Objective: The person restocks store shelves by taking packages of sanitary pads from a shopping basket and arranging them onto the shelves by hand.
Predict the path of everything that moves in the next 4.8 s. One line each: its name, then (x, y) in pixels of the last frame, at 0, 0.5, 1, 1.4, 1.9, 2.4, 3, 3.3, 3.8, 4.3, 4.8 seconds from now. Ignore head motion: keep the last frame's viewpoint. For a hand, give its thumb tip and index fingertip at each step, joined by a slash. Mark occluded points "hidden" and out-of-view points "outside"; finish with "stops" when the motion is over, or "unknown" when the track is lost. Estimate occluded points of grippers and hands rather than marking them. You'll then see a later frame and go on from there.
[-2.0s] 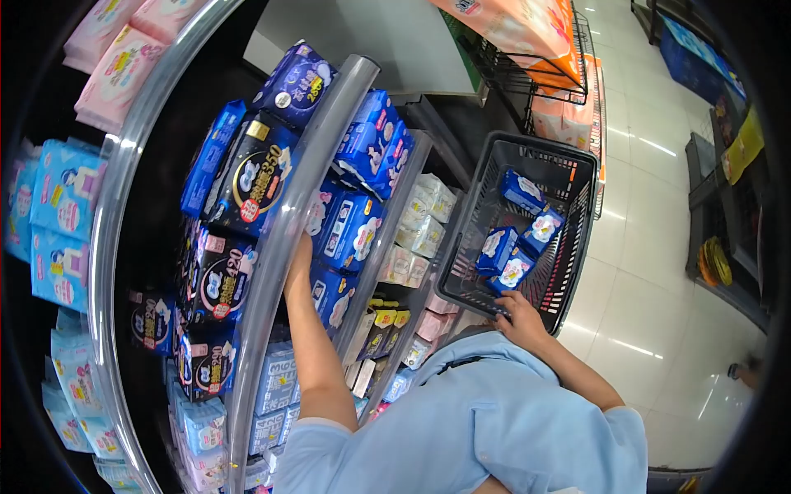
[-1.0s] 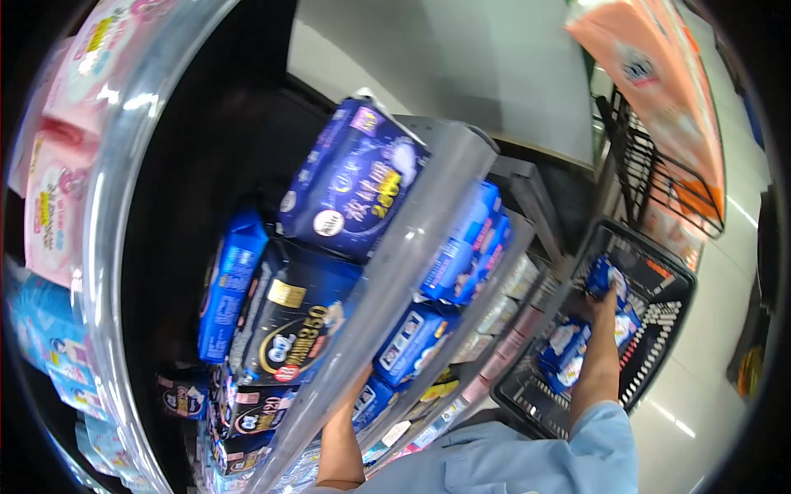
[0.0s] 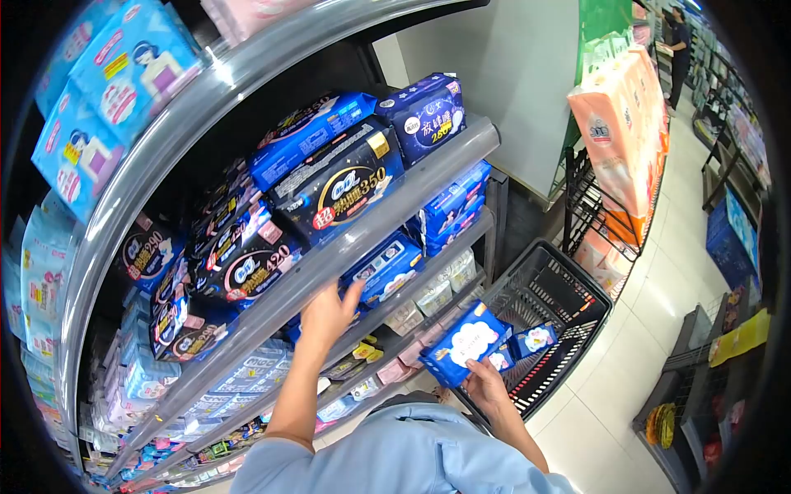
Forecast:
blue pad pack with white cloud logo: (467, 343) (393, 320) (370, 263) (377, 259) stops
blue pad pack with white cloud logo: (484, 340) (484, 340) (484, 340) (484, 340) (484, 340) (484, 340) (484, 340) (489, 339) (484, 353) (369, 364) (301, 331)
left hand: (363, 286)/(346, 259) (388, 349)/(353, 304) (357, 288)/(333, 261) (355, 278)/(328, 258) (355, 280)/(328, 269) (357, 286)/(324, 266) (415, 380)/(421, 365) (405, 375)/(410, 360) (434, 376)/(428, 349) (364, 385)/(329, 355) (285, 335)/(292, 329)
right hand: (468, 363)/(468, 349) (406, 336)/(403, 317) (402, 300)/(412, 278) (413, 292)/(418, 277) (417, 284)/(418, 273) (426, 298)/(428, 280) (493, 347)/(505, 355) (481, 342)/(504, 347) (487, 364)/(488, 356) (430, 401)/(427, 379) (451, 400)/(443, 386)

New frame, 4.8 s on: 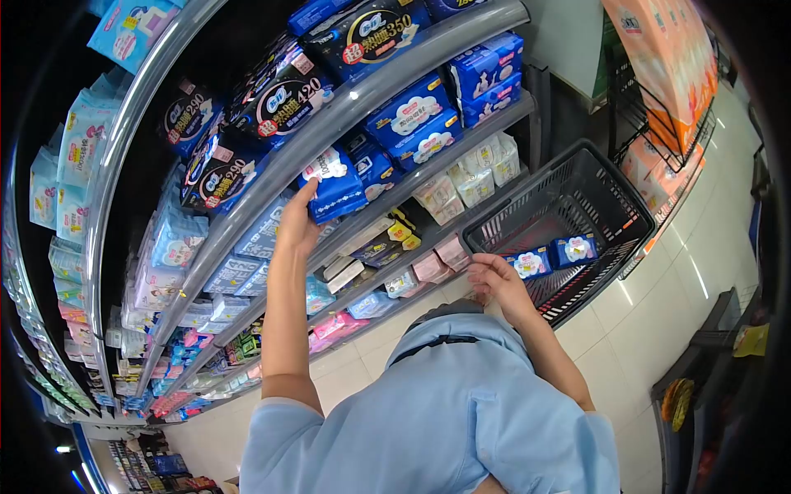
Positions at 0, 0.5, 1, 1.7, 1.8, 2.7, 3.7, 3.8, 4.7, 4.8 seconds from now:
blue pad pack with white cloud logo: (330, 182) (334, 161) (336, 160) (329, 150) (330, 151) hidden hidden hidden hidden hidden
left hand: (312, 179)/(321, 180) (317, 156)/(308, 148) (317, 154)/(306, 148) (315, 152)/(307, 150) (315, 156)/(307, 152) (310, 145)/(304, 138) (360, 173)/(357, 148) (377, 190)/(379, 166) (438, 233)/(448, 216) (449, 241)/(458, 218)
right hand: (479, 273)/(473, 258) (483, 278)/(478, 264) (483, 279)/(478, 269) (479, 276)/(476, 266) (461, 261)/(458, 254) (326, 165)/(339, 144) (536, 277)/(555, 269) (532, 276)/(547, 258) (527, 286)/(540, 266) (531, 275)/(549, 257)

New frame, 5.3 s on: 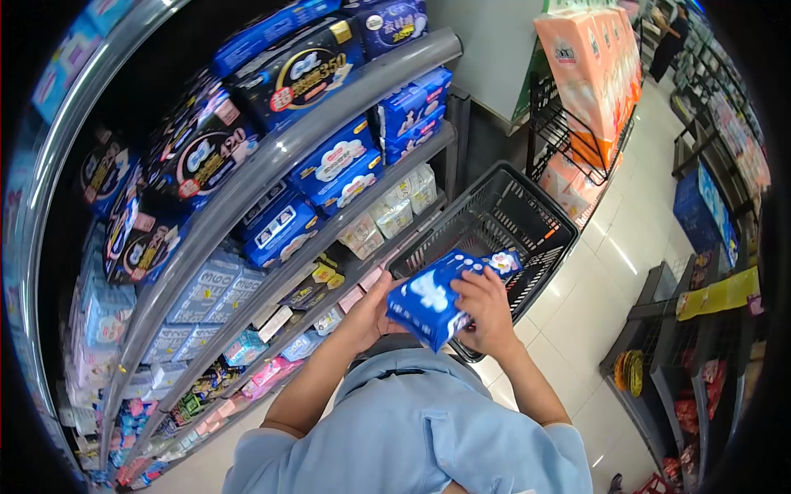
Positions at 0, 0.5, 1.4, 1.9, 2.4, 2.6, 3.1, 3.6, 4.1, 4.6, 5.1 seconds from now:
blue pad pack with white cloud logo: (435, 298) (389, 292) (377, 315) (336, 297) (269, 240) (266, 219) (260, 205) (258, 207) (251, 210) hidden hidden
blue pad pack with white cloud logo: (503, 263) (503, 263) (503, 263) (503, 263) (503, 263) (503, 263) (503, 263) (503, 263) (503, 263) (500, 269) (481, 274)
left hand: (391, 275)/(416, 284) (375, 334)/(350, 270) (352, 349)/(358, 292) (319, 327)/(266, 278) (262, 280)/(233, 245) (266, 251)/(237, 222) (250, 211)/(236, 204) (251, 209)/(243, 207) (268, 209)/(238, 202) stops
right hand: (455, 323)/(457, 303) (425, 341)/(435, 280) (412, 292)/(421, 249) (372, 323)/(358, 273) (366, 294)/(361, 246) (391, 301)/(392, 272) (413, 308)/(414, 285) (430, 303)/(433, 286) (464, 261)/(479, 258) (486, 257)/(515, 278) (468, 278)/(499, 276)

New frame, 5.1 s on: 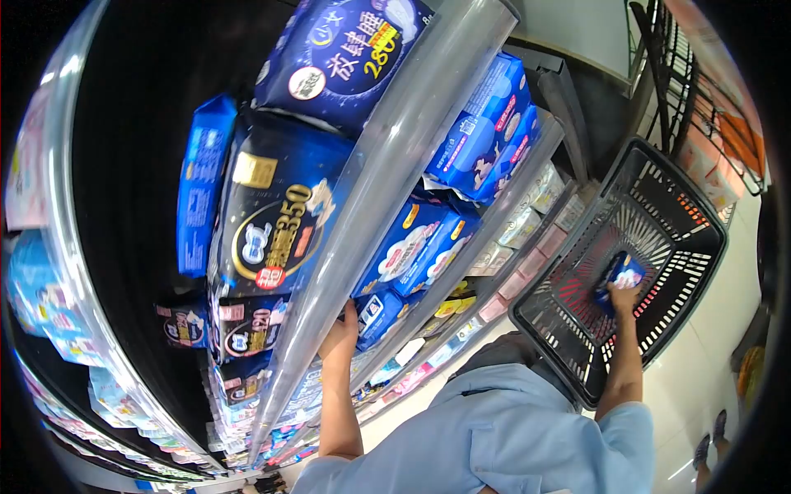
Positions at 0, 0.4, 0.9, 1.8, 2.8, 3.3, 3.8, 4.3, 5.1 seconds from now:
blue pad pack with white cloud logo: (622, 278) (593, 308) (456, 396) (348, 363) (359, 365) (349, 343) (349, 335) (352, 330) (358, 325)
left hand: (353, 302)/(321, 293) (367, 343)/(320, 330) (470, 426)/(421, 400) (352, 389)/(324, 362) (358, 395)/(308, 373) (358, 383)/(311, 365) (363, 379)/(311, 364) (364, 372)/(318, 357) (378, 386)/(325, 371)
right hand: (608, 284)/(642, 279) (594, 315)/(588, 303) (459, 417)/(477, 368) (386, 377)/(402, 329) (391, 371)/(417, 324) (375, 347)/(396, 298) (374, 334)/(394, 288) (369, 331)/(393, 286) (387, 346)/(403, 301)

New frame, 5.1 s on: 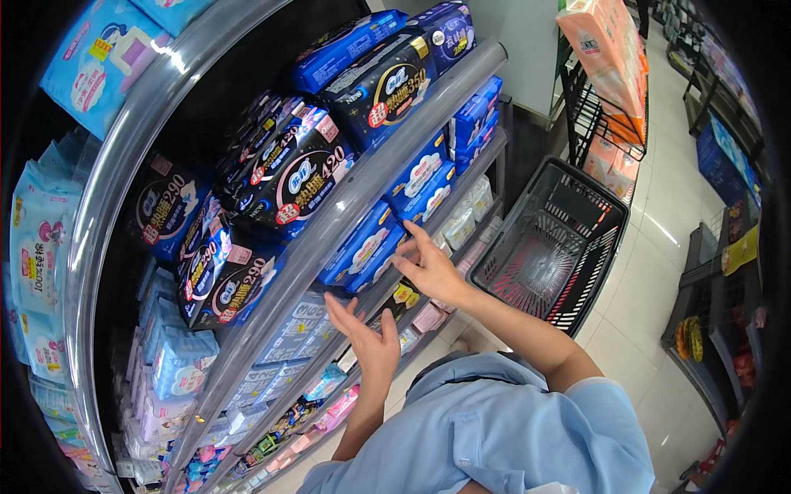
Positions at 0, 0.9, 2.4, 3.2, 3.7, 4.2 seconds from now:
slim blue and black pad pack: (349, 48) (349, 48) (349, 48) (349, 48) (349, 48) (335, 66)
left hand: (385, 313)/(327, 295) (385, 294)/(343, 267) (455, 325)/(455, 306) (416, 319)/(420, 302) (415, 312)/(417, 294) (415, 316)/(413, 298)
right hand: (397, 262)/(411, 222) (382, 266)/(393, 216) (516, 327)/(519, 311) (512, 315)/(524, 297) (357, 99)/(346, 28) (316, 99)/(302, 45)

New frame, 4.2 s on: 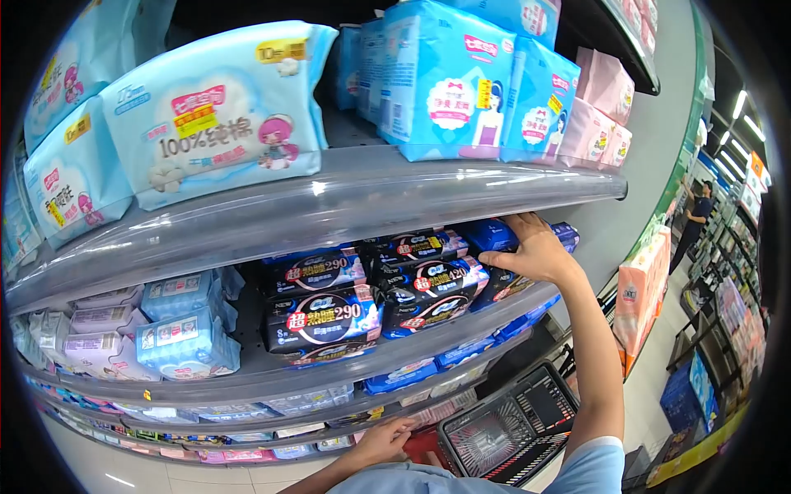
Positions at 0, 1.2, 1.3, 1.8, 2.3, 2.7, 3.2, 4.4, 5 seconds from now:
slim blue and black pad pack: (494, 233) (573, 300) (582, 338) (509, 424) (518, 430) (520, 431) (520, 431) (520, 431) hidden
purple 280 pad pack: (564, 237) (564, 237) (564, 237) (564, 237) (564, 237) (564, 237) (554, 248) (522, 435) (535, 428)
left hand: (409, 435)/(413, 421) (435, 446)/(441, 433) (439, 447)/(445, 435) (460, 446)/(466, 436) (453, 444)/(456, 434) (461, 447)/(464, 435) (444, 449)/(450, 433) (451, 452)/(458, 438) (450, 453)/(452, 439)
right hand: (485, 259)/(495, 207) (588, 322)/(598, 291) (588, 356)/(601, 329) (513, 431)/(519, 426) (508, 443)/(508, 438) (541, 392)/(549, 382) (574, 255)/(570, 214) (522, 430)/(524, 439) (526, 437)/(535, 437)

